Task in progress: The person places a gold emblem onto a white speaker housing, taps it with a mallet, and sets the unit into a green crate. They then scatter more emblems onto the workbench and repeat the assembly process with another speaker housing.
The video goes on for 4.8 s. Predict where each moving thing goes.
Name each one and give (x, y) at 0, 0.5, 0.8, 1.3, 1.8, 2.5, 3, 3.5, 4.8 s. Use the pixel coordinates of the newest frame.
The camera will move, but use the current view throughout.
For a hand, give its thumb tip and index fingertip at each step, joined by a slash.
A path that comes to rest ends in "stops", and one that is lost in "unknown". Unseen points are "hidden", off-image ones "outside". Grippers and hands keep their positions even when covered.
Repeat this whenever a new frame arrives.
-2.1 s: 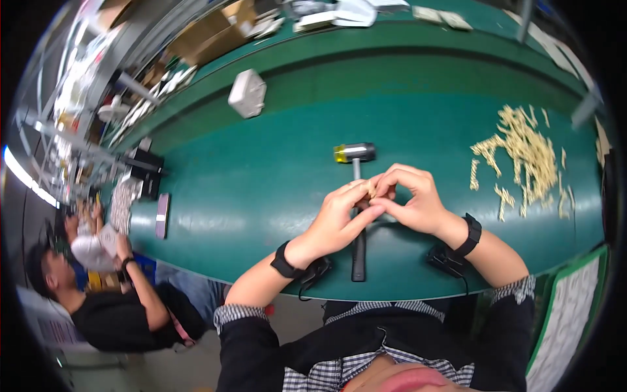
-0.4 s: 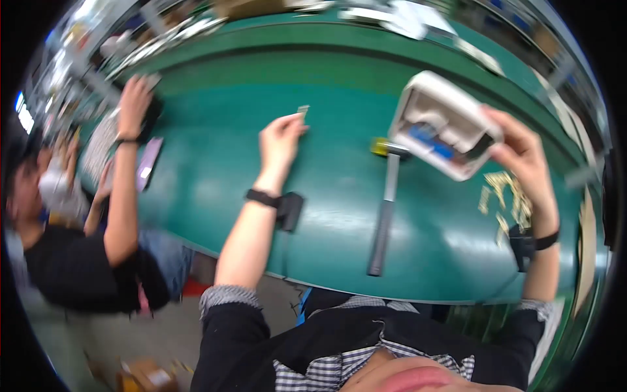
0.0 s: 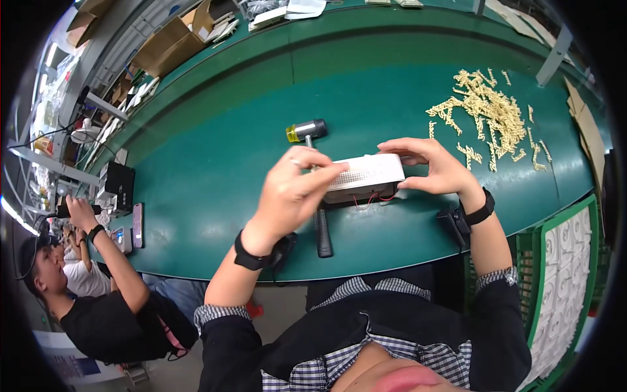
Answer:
white speaker housing: (362, 178) (371, 175) (372, 173) (360, 178) (371, 133) (380, 134) (376, 130) (372, 133) (373, 137)
mallet with black and yellow head: (312, 157) (312, 157) (312, 157) (312, 157) (302, 167) (332, 149) (292, 133) (352, 161) (343, 181)
gold script emblem: (261, 153) (345, 174) (346, 174) (359, 177) (373, 123) (379, 127) (373, 124) (383, 131) (402, 128)
left hand: (326, 175)/(340, 161) (342, 183)/(364, 169) (343, 186)/(363, 170) (339, 221)/(351, 184) (318, 219)/(295, 185) (308, 212)/(325, 211) (283, 218)/(302, 214) (318, 225)/(322, 226) (327, 235)/(336, 239)
right hand: (401, 185)/(380, 151) (397, 187)/(381, 152) (398, 187)/(383, 151) (397, 190)/(379, 173) (401, 157)/(398, 122) (403, 158)/(404, 121) (401, 158)/(403, 121) (400, 159)/(402, 122) (412, 152)/(412, 119)

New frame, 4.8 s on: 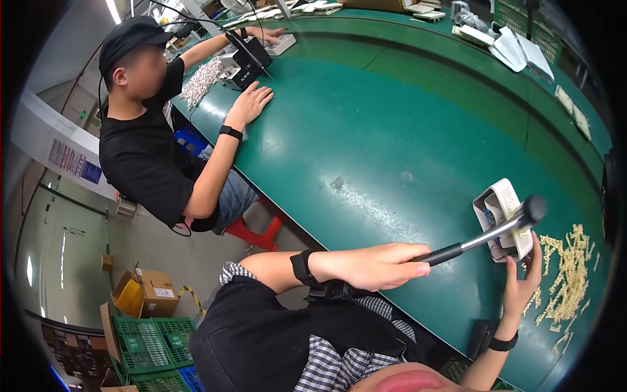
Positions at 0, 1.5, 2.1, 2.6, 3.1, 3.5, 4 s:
white speaker housing: (503, 220) (500, 230) (498, 266) hidden outside hidden hidden
mallet with black and yellow head: (475, 242) (435, 192) stops
gold script emblem: (522, 233) hidden (513, 281) hidden hidden hidden hidden
left hand: (429, 269)/(426, 276) (432, 177)/(432, 172) (433, 160)/(432, 162) (420, 157)/(419, 158) (422, 156)/(421, 156) (417, 156)/(416, 154) (424, 165)/(424, 166)
right hand: (512, 257)/(533, 234) (512, 269)/(525, 247) (501, 295)/(526, 260) unknown

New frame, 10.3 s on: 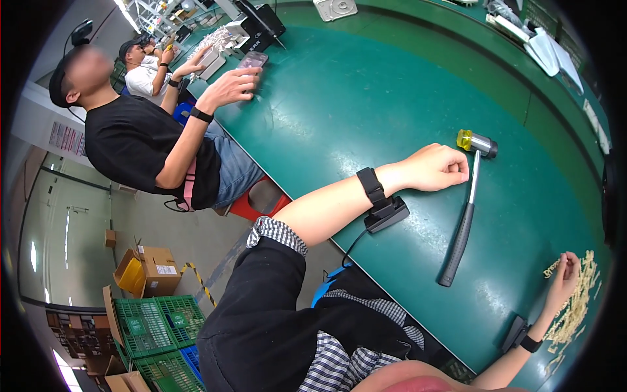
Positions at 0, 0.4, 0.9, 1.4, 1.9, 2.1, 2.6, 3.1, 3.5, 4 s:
gold script emblem: hidden (551, 269) (558, 265) (555, 255) (558, 252) (552, 246) (547, 248) stops
right hand: (565, 257)/(566, 253) (564, 258)/(565, 256) (567, 259)/(568, 255) (567, 261)/(569, 254) (565, 261)/(567, 257) (558, 259)/(559, 257) (551, 261)/(555, 255) stops

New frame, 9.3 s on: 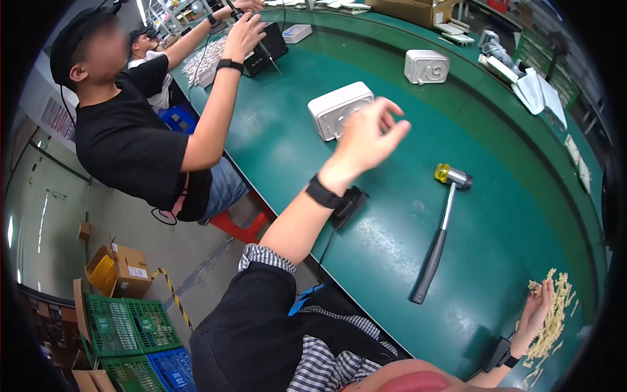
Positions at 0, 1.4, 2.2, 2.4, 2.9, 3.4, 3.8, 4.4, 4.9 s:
white speaker housing: (339, 110) (512, 282) (504, 305) (504, 305) (498, 303) (498, 306) (492, 295) (514, 262) (516, 261)
mallet with black and yellow head: (444, 225) (444, 225) (444, 225) (444, 225) (444, 225) (444, 225) (444, 225) (430, 188) (493, 196)
gold script emblem: (537, 288) (518, 270) (504, 291) (497, 290) (492, 295) (492, 297) (490, 288) (519, 250) (520, 250)
left hand: (402, 121)/(395, 112) (496, 279)/(509, 255) (491, 286)/(516, 286) (485, 280)/(501, 287) (479, 282)/(495, 290) (483, 278)/(495, 288) (452, 273)/(478, 254) (407, 221)/(419, 196) (468, 250)/(465, 243)
right hand: (546, 286)/(549, 276) (522, 281)/(526, 274) (497, 300)/(512, 294) (492, 315)/(516, 292) (484, 324)/(504, 294) (482, 327)/(505, 295) (483, 324)/(505, 291) (512, 282)/(529, 263) (512, 284)/(527, 264)

